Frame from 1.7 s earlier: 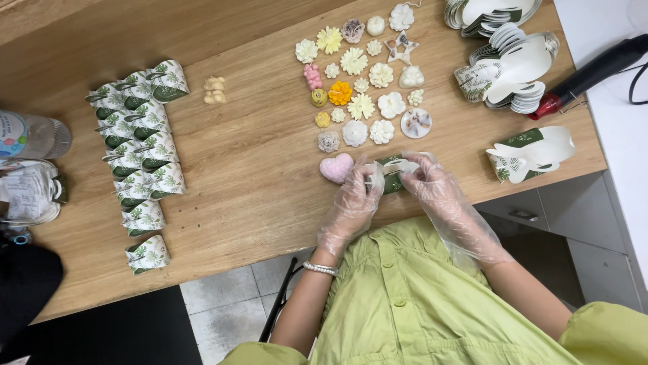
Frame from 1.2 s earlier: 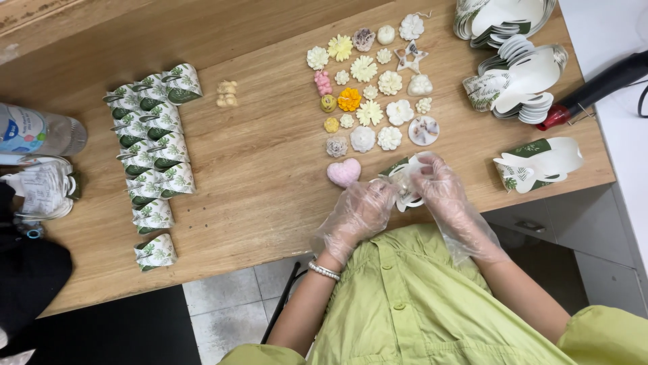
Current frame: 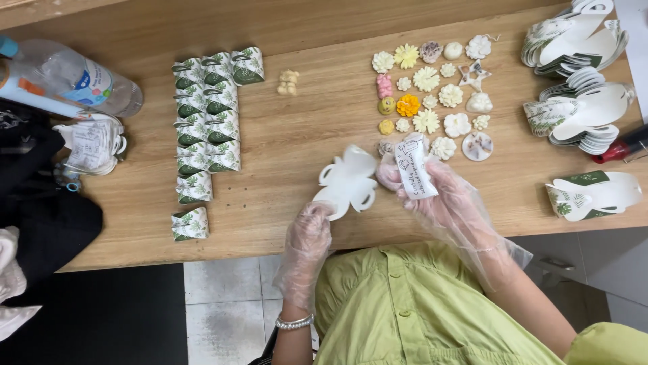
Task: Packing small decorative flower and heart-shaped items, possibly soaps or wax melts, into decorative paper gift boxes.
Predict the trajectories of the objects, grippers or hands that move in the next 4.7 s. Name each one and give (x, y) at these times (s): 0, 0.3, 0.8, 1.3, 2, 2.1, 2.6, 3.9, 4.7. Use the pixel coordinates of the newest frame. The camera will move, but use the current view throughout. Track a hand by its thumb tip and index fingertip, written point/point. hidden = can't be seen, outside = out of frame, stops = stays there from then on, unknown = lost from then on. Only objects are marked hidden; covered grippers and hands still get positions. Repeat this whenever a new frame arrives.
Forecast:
green and white leaf-print paper gift box: (347, 182) (319, 178) (310, 225) stops
clear printed plastic wrapper: (414, 167) (407, 176) (392, 192) (412, 190) (439, 196) (437, 195) (442, 164) (443, 207) (457, 163)
small white bear-shaped candle: hidden hidden (402, 183) (412, 180) (438, 189) (435, 186) (463, 162) hidden (454, 160)
left hand: (327, 218)/(335, 211) (315, 213)/(321, 208) (357, 196)/(356, 177) (390, 182)/(397, 172) (430, 199)/(425, 180) (428, 199)/(423, 182) (425, 173)/(409, 174) (457, 225)/(460, 189) (391, 160)/(426, 159)
right hand: (428, 162)/(400, 161) (419, 163)/(380, 167) (406, 187)/(380, 171) (424, 198)/(405, 178) (456, 205)/(435, 191) (454, 204)/(436, 188) (452, 177)/(473, 139) (450, 201)/(430, 184) (465, 175)/(457, 167)

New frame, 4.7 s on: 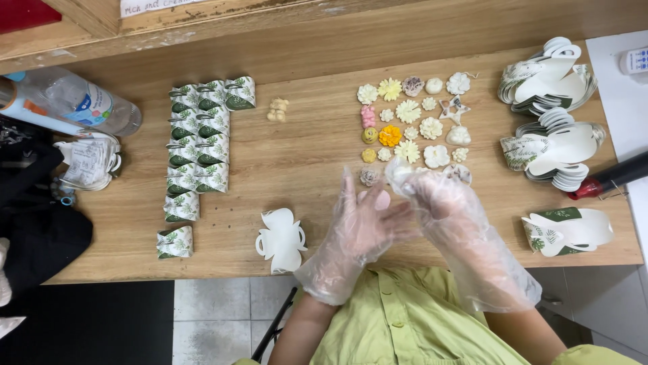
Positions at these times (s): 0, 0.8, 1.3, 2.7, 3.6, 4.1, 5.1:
clear printed plastic wrapper: (403, 179) (366, 181) (368, 203) (373, 192) (341, 245) (359, 221) (367, 205)
small white bear-shaped candle: (401, 176) (347, 169) (347, 183) (387, 188) (409, 183) (400, 205) (402, 182)
left hand: (349, 176)/(388, 178) (328, 157)/(338, 144) (345, 206)/(346, 146) (387, 204)/(384, 162) (338, 202)/(350, 200) (401, 186)/(397, 178) (389, 154)/(389, 159)
right hand: (411, 191)/(403, 184) (427, 204)/(437, 191) (401, 204)/(383, 200) (414, 201)/(389, 191) (414, 199)/(410, 158) (399, 220)/(389, 191) (456, 170)/(396, 172)

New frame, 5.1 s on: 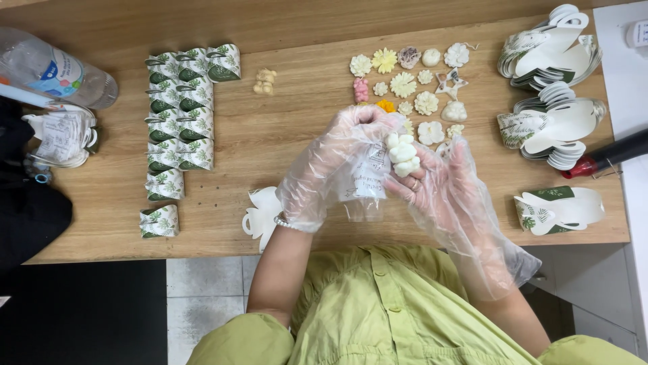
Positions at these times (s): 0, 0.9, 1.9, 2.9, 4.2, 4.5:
clear printed plastic wrapper: (366, 180) (367, 181) (356, 214) (379, 215) (378, 243) (374, 244)
small white bear-shaped candle: (403, 154) (403, 154) (409, 148) (401, 139) (394, 194) (394, 181)
left hand: (391, 124)/(390, 129) (389, 120)/(397, 122) (383, 149)/(389, 140) (391, 147)/(406, 135) (386, 199)/(391, 196) (381, 203)/(379, 195)
right hand: (464, 142)/(396, 142) (453, 146)/(401, 142) (425, 165)/(424, 137) (423, 178)/(466, 150) (398, 201)/(393, 193) (391, 183)/(393, 178)

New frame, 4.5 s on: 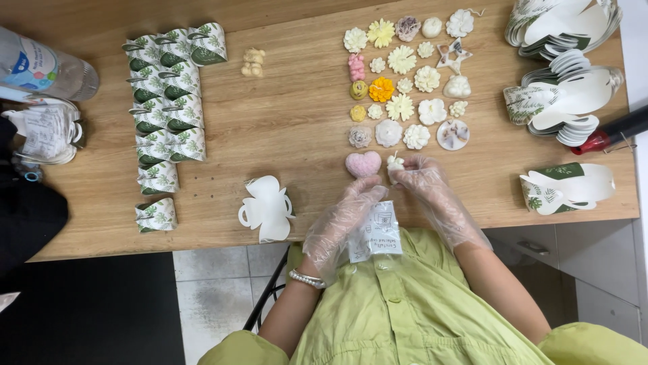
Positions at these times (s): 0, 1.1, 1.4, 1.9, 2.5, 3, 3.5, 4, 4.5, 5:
clear printed plastic wrapper: (376, 233) (366, 229) (360, 213) (388, 194) (402, 184) (404, 170) (375, 148) (375, 164) (395, 188) (412, 193)
left hand: (382, 191)/(380, 182) (363, 186)/(366, 184) (369, 179)/(360, 152) (364, 171)/(357, 137) (370, 156)/(374, 158) (372, 140)/(363, 122) (353, 130)/(357, 139) (341, 143)/(324, 125) (391, 180)/(392, 173) (390, 174)/(398, 161)
right hand: (392, 169)/(394, 164) (391, 165)/(399, 174) (404, 162)/(400, 161) (404, 161)/(404, 158) (424, 146)/(423, 150) (433, 135)/(431, 139) (438, 148)/(464, 114) (401, 183)/(395, 171) (418, 185)/(414, 177) (446, 179)/(442, 166)

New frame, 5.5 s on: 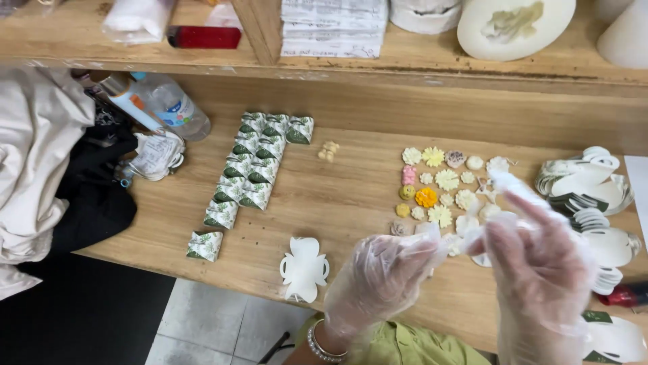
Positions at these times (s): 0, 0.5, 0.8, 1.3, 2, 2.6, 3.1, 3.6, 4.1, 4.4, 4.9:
green and white leaf-print paper gift box: (304, 269) (304, 269) (304, 269) (304, 269) (304, 269) (304, 269) (304, 269) (290, 282) (406, 254) (497, 308) outside
clear printed plastic wrapper: (429, 243) outside outside outside outside outside hidden hidden hidden hidden hidden
small stack of unfolded leaf-print boxes: (613, 338) (613, 338) (613, 338) (613, 338) (613, 338) (613, 338) (613, 338) (613, 338) (613, 338) (613, 338) (596, 343)
left hand: (431, 275)/(432, 241) outside outside outside outside outside (243, 194)/(216, 178) (278, 285)/(255, 265) (368, 250)/(366, 229) (465, 302)/(462, 266) (558, 353)/(590, 345)
right hand: (492, 234)/(504, 205) (478, 226)/(482, 190) (482, 234)/(490, 204) (457, 240)/(458, 227) (434, 262)/(430, 242) (430, 276)/(428, 258) (422, 298)/(418, 282) (393, 304)/(386, 285) (415, 291)/(456, 254) (536, 311)/(560, 301) outside

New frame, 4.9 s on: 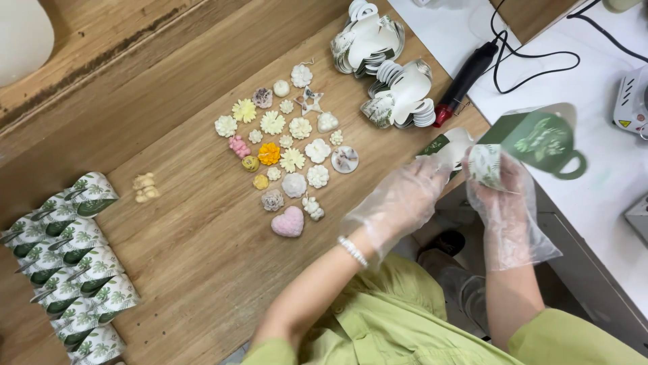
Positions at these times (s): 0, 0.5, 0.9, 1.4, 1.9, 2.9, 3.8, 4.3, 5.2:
green and white leaf-print paper gift box: (521, 150) (482, 169) (410, 191) (425, 174) (437, 174) hidden hidden (437, 155) (437, 155)
small stack of unfolded leaf-print boxes: (446, 149) (422, 166) (418, 173) (425, 165) (437, 166) hidden hidden (436, 149) (436, 149)
green and white leaf-print paper gift box: outside outside outside outside outside outside outside (189, 328) (270, 267)
left hand: (427, 187)/(439, 163) (418, 195)/(421, 194) (394, 193)/(387, 160) (420, 178)/(395, 143) (424, 161)/(422, 137) (219, 310)/(215, 300) outside (198, 345)/(179, 325) (286, 285)/(257, 251)
right hand: (506, 152)/(490, 142) (476, 167)/(475, 162) (434, 180)/(442, 173) (446, 172)/(482, 154) (471, 179)/(470, 173) (360, 141)/(357, 132) outside/(176, 343) (186, 360)/(177, 314) (259, 284)/(261, 260)

